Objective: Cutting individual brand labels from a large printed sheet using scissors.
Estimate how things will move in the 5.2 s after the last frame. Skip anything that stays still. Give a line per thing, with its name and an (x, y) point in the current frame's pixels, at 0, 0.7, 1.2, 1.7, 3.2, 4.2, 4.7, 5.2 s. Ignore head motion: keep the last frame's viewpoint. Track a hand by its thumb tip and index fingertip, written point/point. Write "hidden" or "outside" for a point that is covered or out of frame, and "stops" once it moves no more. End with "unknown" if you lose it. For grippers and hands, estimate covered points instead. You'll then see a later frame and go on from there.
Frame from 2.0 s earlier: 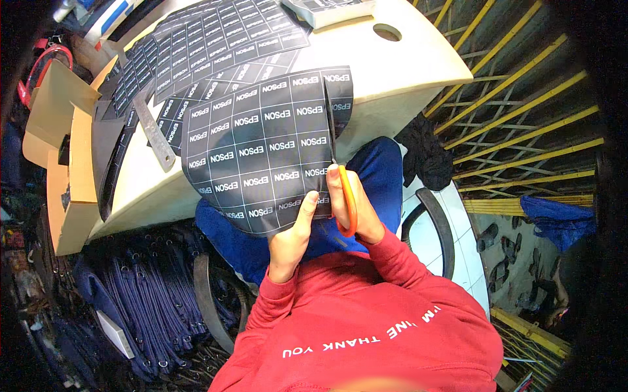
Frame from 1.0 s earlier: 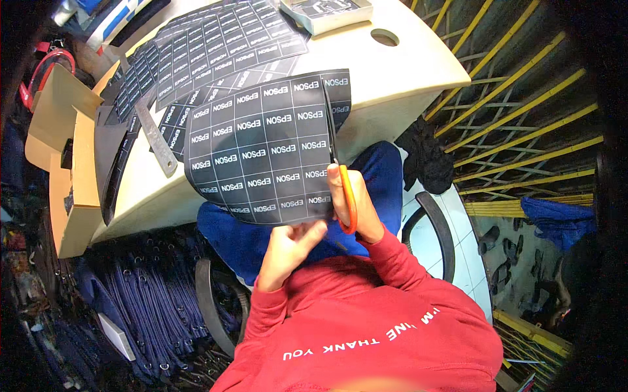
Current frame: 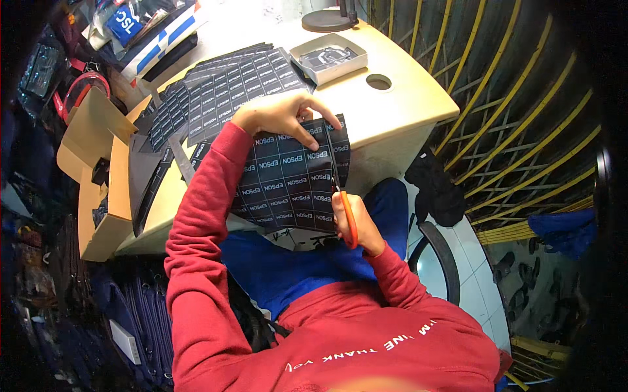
orange-handled scissors: (339, 189) (339, 186) (340, 188) (338, 194) (358, 195) (306, 202) (318, 217) (335, 248)
large black EPSON label sheet: (283, 176) (284, 177) (283, 178) (284, 178) (264, 127) (256, 107) stops
black EPSON label strip: hidden hidden hidden hidden (308, 77) (254, 205) (242, 227) (258, 240)
left hand: (311, 147)/(335, 127) (314, 151)/(335, 130) (313, 151)/(333, 131) (309, 153)/(332, 130) (253, 80)/(262, 57) (255, 213)/(247, 185) (250, 240)/(238, 212) (262, 259)/(260, 233)
right hand: (331, 194)/(340, 217) (335, 190)/(343, 218) (337, 193)/(339, 219) (344, 201)/(337, 219) (361, 200)/(356, 230) (272, 233)/(276, 226) (309, 252)/(308, 239) (340, 274)/(337, 262)

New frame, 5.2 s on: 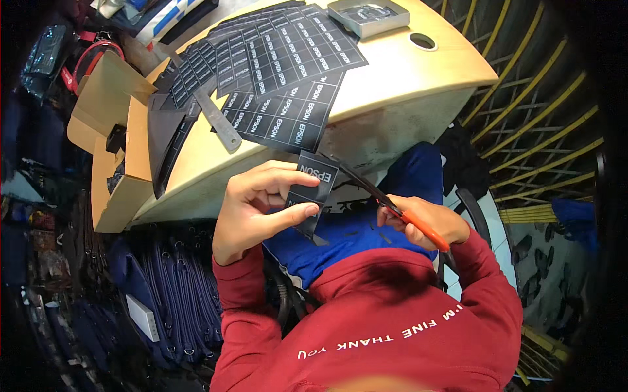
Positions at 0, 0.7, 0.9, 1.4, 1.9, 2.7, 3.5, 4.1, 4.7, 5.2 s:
orange-handled scissors: (389, 204) (385, 211) (386, 211) (384, 211) (384, 211) (385, 211) (384, 211) (383, 208) (382, 192) (385, 214)
black EPSON label strip: (310, 191) (319, 206) (320, 205) (320, 206) (321, 206) (319, 206) (317, 206) (317, 204) (307, 182) (305, 194)
left hand: (313, 214)/(313, 183) (316, 228)/(324, 197) (317, 229)/(325, 197) (316, 234)/(322, 201) (318, 230)/(324, 199) (317, 229)/(324, 199) (314, 230)/(320, 200) (313, 225)/(320, 196) (310, 208)/(302, 159) (306, 220)/(301, 167)
right hand: (398, 232)/(387, 221) (392, 234)/(386, 230) (390, 234)/(387, 231) (393, 235)/(390, 235) (388, 229)/(396, 232) (391, 231)/(403, 233) (390, 234)/(412, 231) (388, 231)/(413, 231) (388, 225)/(395, 224) (398, 250)/(394, 227)

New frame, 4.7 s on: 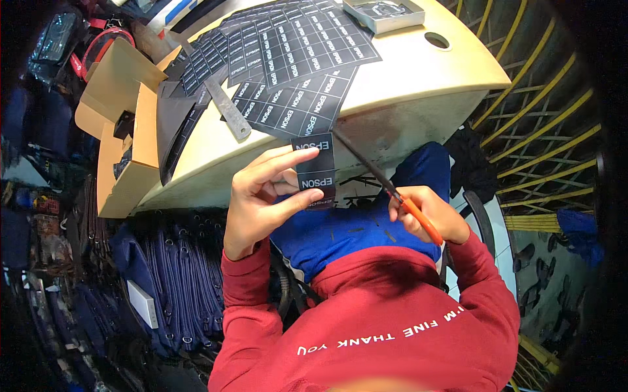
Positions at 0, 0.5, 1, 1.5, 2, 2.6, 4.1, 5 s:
orange-handled scissors: (390, 188) (392, 210) (382, 213) (383, 214) (383, 217) (384, 218) (383, 220) (391, 182)
black EPSON label strip: (315, 174) (312, 186) (325, 206) (326, 209) (327, 209) (328, 211) (323, 223) (339, 206)
single black EPSON label: hidden hidden hidden hidden hidden hidden (335, 190) (342, 160)
left hand: (317, 200)/(311, 151) (312, 212)/(309, 159) (316, 229)/(327, 181) (317, 236)/(327, 184) (317, 236)/(327, 185) (320, 237)/(329, 185) (317, 237)/(330, 191) (336, 211)/(340, 157)
right hand: (394, 222)/(401, 221) (402, 248)/(400, 225) (399, 244)/(402, 230) (406, 244)/(406, 233) (413, 247)/(403, 236) (405, 247)/(402, 234) (391, 242)/(410, 235) (374, 221)/(372, 209)

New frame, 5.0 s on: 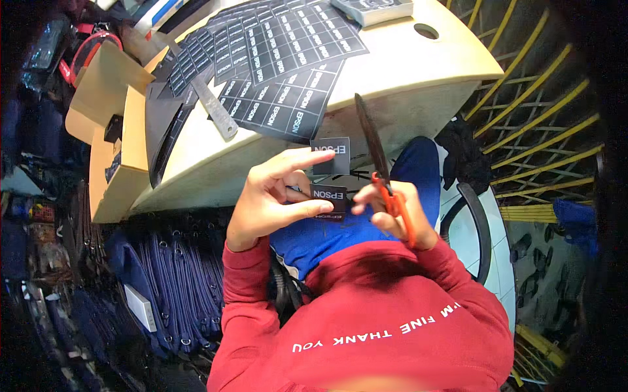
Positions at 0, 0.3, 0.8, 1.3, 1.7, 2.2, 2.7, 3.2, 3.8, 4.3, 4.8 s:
orange-handled scissors: (382, 176) (398, 164) (442, 164) (428, 125) (396, 161) (399, 201) (387, 204) (387, 204) (385, 205) (384, 206) (405, 196)
black EPSON label strip: (329, 203) (366, 179) (405, 172) (384, 134) (330, 160) (316, 185) (325, 204) (328, 206) (326, 207) (320, 219) (322, 158)
single black EPSON label: (331, 156) (367, 113) hidden hidden hidden hidden hidden hidden hidden hidden hidden
single black EPSON label: hidden hidden hidden hidden hidden hidden hidden hidden hidden (336, 171) (327, 95)
left hand: (326, 209)/(328, 153) (362, 160)/(364, 109) (358, 3)/outside (377, 167)/(381, 116) (336, 182)/(332, 130) (321, 206)/(322, 147) (325, 220)/(338, 166) (325, 226)/(342, 174) (323, 234)/(334, 175) (322, 233)/(332, 175) (329, 145)/(328, 101)
right hand: (366, 217)/(363, 204) (370, 188)/(379, 189) (411, 182)/(417, 189) (390, 151)/(393, 153) (390, 197)/(379, 179) (412, 232)/(410, 220) (405, 230)/(404, 221) (403, 233)/(405, 223) (396, 228)/(411, 223) (391, 230)/(410, 226) (410, 219)/(428, 219)

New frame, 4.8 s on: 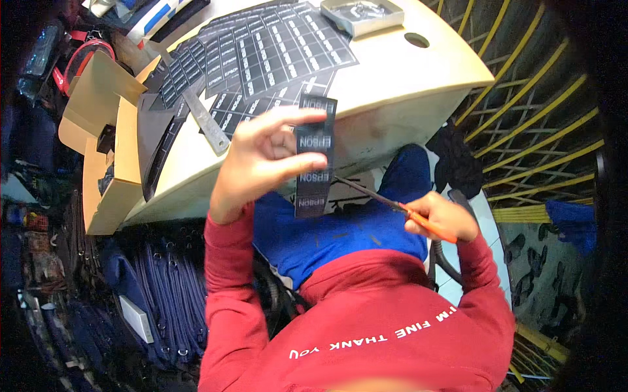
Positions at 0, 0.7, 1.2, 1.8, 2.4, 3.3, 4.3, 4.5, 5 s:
orange-handled scissors: (396, 206) (424, 203) (391, 162) (375, 200) (380, 225) (380, 230) (376, 239) (375, 242) (364, 243)
black EPSON label strip: (313, 171) (344, 37) (355, 179) (313, 199) (315, 229) (318, 233) (310, 265) (308, 276) (290, 286)
single black EPSON label: hidden hidden hidden hidden hidden hidden (329, 214) (324, 222) (288, 231)
left hand: (320, 158)/(319, 115) (358, 34)/(347, 10) (353, 184)/(353, 157) (317, 212)/(307, 168) (314, 240)/(319, 192) (315, 244)/(325, 198) (313, 256)/(326, 215) (310, 270)/(318, 226) (293, 279)/(286, 237)
right hand: (402, 228)/(420, 227) (416, 216)/(419, 222) (354, 188)/(369, 186) (369, 240)/(365, 200) (393, 255)/(394, 239) (388, 254)/(394, 246) (384, 265)/(403, 254) (383, 268)/(402, 256) (372, 268)/(385, 255)

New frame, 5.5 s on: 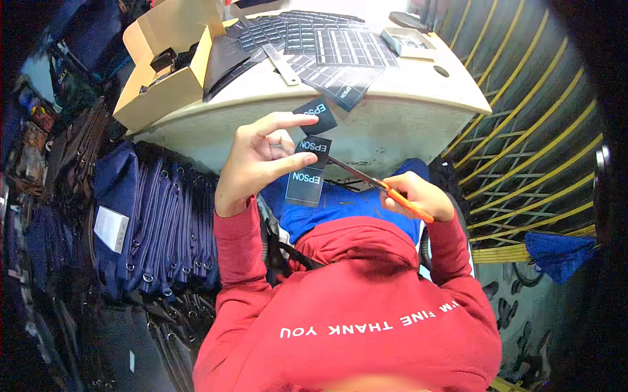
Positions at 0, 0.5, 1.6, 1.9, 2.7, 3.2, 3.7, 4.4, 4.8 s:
orange-handled scissors: (379, 184) (378, 145) (393, 46) (400, 56) (452, 119) (411, 108) (383, 111) (361, 123) (394, 104)
black EPSON label strip: (308, 171) (326, 188) (312, 167) (324, 154) (401, 62) (362, 127) (337, 122) (327, 135) (332, 157)
single black EPSON label: (315, 116) (335, 122) (313, 115) (327, 105) (355, 100) (375, 97) (344, 104) (344, 95) (359, 129)
left hand: (309, 164)/(313, 123) (328, 181)/(333, 127) (316, 161)/(312, 117) (330, 145)/(328, 108) (410, 56)/(402, 36) (369, 108)/(365, 95) (332, 120)/(317, 86) (329, 131)/(324, 98) (334, 144)/(336, 110)
right hand: (382, 204)/(392, 202) (359, 174)/(353, 169) (400, 54)/(401, 47) (406, 67)/(413, 60) (439, 123)/(440, 119) (388, 125)/(381, 121) (348, 132)/(354, 127) (340, 143)/(346, 129) (361, 122)/(361, 111)

